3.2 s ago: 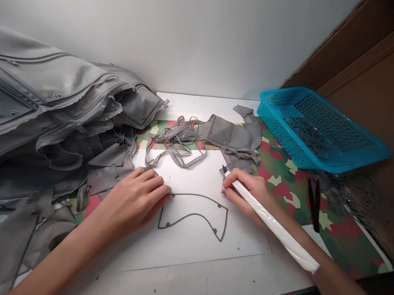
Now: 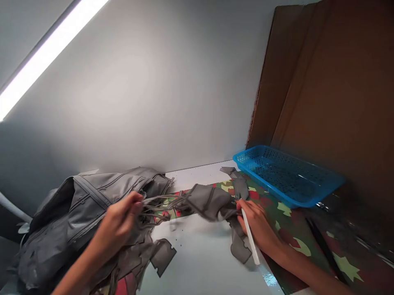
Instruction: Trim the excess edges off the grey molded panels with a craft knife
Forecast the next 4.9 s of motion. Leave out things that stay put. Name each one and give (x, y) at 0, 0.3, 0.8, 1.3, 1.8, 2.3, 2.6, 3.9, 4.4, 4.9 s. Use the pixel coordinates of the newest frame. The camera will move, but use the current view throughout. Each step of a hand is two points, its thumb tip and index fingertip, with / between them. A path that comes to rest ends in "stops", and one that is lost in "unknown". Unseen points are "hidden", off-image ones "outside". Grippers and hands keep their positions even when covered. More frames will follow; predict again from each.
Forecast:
white-handled craft knife: (248, 232) (272, 226) (256, 266) (267, 221) (228, 268) (257, 247) (258, 249) (266, 248) (276, 256) (275, 255)
grey molded panel with trailing strips: (204, 203) (172, 229) (175, 229) (200, 260) (195, 268) (208, 258) (209, 263) (203, 267) (206, 276) (205, 271)
small grey offcut: (240, 242) (238, 229) (245, 223) (252, 217) (259, 211) stops
left hand: (141, 203)/(142, 209) (104, 213)/(104, 218) (184, 270)/(187, 277) (214, 274)/(213, 288) (199, 226)/(194, 238) (207, 264)/(209, 226) (207, 250)/(206, 226) (194, 238)/(195, 243) (213, 230)/(210, 209) (219, 228)/(219, 235)
right hand: (241, 213)/(236, 211) (246, 205)/(247, 209) (254, 245)/(238, 244) (250, 198)/(249, 201) (218, 259)/(212, 265) (221, 227)/(226, 233) (219, 233)/(226, 231) (225, 226)/(232, 225) (227, 224)/(234, 224) (229, 222)/(237, 219)

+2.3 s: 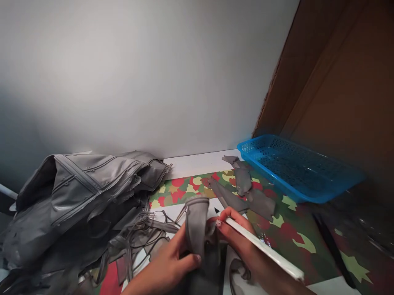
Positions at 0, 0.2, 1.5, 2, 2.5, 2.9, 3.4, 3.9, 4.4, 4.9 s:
white-handled craft knife: (260, 244) (262, 247) (272, 247) (286, 259) (284, 257) (285, 242) (286, 240) (288, 241) (292, 249) (268, 281)
grey molded panel with trailing strips: (203, 250) (202, 254) (194, 259) (198, 277) (196, 269) (191, 263) (190, 263) (189, 266) (189, 267) (195, 271)
left hand: (201, 257)/(206, 216) (202, 242)/(203, 215) (188, 229)/(190, 234) (210, 222)/(209, 199) (218, 221)/(216, 228) (211, 215)/(210, 225) (208, 216)/(206, 228) (210, 219)/(212, 232) (211, 219)/(210, 232) (218, 225)/(215, 235)
right hand: (219, 220)/(224, 226) (217, 226)/(225, 223) (224, 219)/(232, 217) (227, 218)/(235, 218) (230, 216)/(239, 213) (238, 225)/(239, 228) (236, 234)/(242, 241) (236, 237)/(244, 243) (237, 241)/(243, 246) (232, 247)/(232, 251)

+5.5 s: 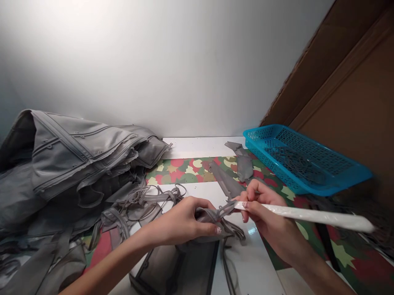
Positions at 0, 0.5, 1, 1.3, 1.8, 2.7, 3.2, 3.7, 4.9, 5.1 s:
white-handled craft knife: (302, 214) (288, 198) (287, 199) (273, 208) (286, 198) (296, 235) (271, 240) (280, 223) (289, 222) (290, 226)
grey molded panel with trailing strips: (191, 248) (188, 246) (187, 247) (186, 246) (187, 251) (187, 246) (192, 249) (196, 250) (192, 258) (191, 260)
left hand: (223, 230)/(217, 227) (198, 214)/(194, 221) (188, 219)/(204, 221) (199, 230)/(213, 225) (213, 245)/(209, 236) (213, 211)/(210, 210) (220, 212)/(209, 218) (222, 207)/(214, 217) (230, 230)/(245, 242) (230, 234)/(244, 248)
right hand: (240, 201)/(251, 205) (257, 204)/(265, 204) (254, 202)/(254, 200) (252, 215)/(241, 209) (262, 200)/(261, 197) (238, 199)/(240, 208) (229, 210)/(240, 214) (232, 201)/(243, 201) (241, 198)/(250, 192) (240, 203)/(248, 202)

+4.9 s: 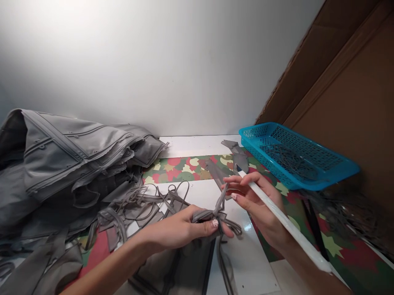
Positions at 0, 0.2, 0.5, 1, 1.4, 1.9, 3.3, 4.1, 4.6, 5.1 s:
white-handled craft knife: (280, 216) (281, 220) (294, 216) (285, 232) (279, 227) (290, 233) (282, 230) (275, 231) (277, 237) (266, 241)
grey molded panel with trailing strips: (188, 254) (187, 256) (184, 250) (182, 247) (183, 247) (183, 247) (183, 246) (189, 247) (191, 248) (192, 249)
left hand: (225, 225)/(239, 237) (225, 229)/(239, 243) (223, 220)/(225, 220) (206, 195)/(205, 201) (211, 198)/(213, 198) (207, 201)/(208, 193) (205, 193)/(206, 192) (209, 201)/(212, 197) (213, 210)/(215, 212) (209, 211)/(215, 214)
right hand: (236, 195)/(244, 189) (234, 199)/(242, 198) (252, 192)/(242, 188) (233, 215)/(229, 214) (229, 213)/(228, 213) (234, 213)/(236, 216) (234, 200)/(232, 209) (223, 201)/(235, 200) (221, 203)/(228, 207) (223, 206)/(232, 211)

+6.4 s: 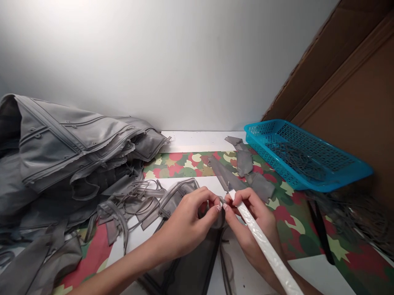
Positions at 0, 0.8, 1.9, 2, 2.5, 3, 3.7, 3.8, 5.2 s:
white-handled craft knife: (262, 240) (300, 238) (262, 254) (257, 256) (270, 254) (275, 249) (263, 251) (263, 252) (286, 233)
left hand: (219, 204)/(220, 216) (217, 197)/(216, 207) (217, 201)/(216, 209) (217, 202)/(216, 211) (217, 201)/(218, 210) (215, 200)/(213, 205) (215, 205)/(217, 210) (216, 208)/(219, 213) (213, 195)/(215, 204)
right hand: (223, 207)/(235, 209) (236, 204)/(238, 230) (224, 216)/(229, 233) (223, 217)/(228, 233) (224, 212)/(227, 228) (225, 213)/(225, 209) (226, 212)/(229, 207) (226, 214)/(231, 208) (232, 194)/(241, 193)

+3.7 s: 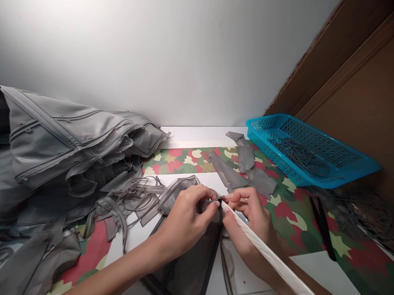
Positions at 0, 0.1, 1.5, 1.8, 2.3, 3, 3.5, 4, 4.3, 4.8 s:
white-handled craft knife: (265, 250) (265, 250) (290, 231) (290, 238) (284, 243) (309, 234) (310, 234) (282, 258) (279, 255) (289, 230)
grey molded panel with trailing strips: (192, 246) (193, 246) (193, 246) (194, 246) (191, 244) (190, 244) (191, 244) (194, 251) (196, 255) (192, 247)
left hand: (215, 202)/(217, 207) (216, 205)/(219, 210) (213, 192)/(215, 201) (212, 190)/(212, 198) (215, 190)/(215, 194) (219, 196)/(218, 203) (217, 196)/(219, 201) (215, 202)/(220, 210) (216, 207)/(221, 214) (210, 192)/(215, 200)
right hand: (227, 209)/(230, 204) (227, 211)/(232, 206) (232, 191)/(243, 190) (233, 192)/(243, 192) (237, 206)/(239, 213) (239, 206)/(242, 224) (244, 208)/(243, 227) (230, 214)/(231, 231) (233, 204)/(231, 219) (229, 191)/(231, 196)

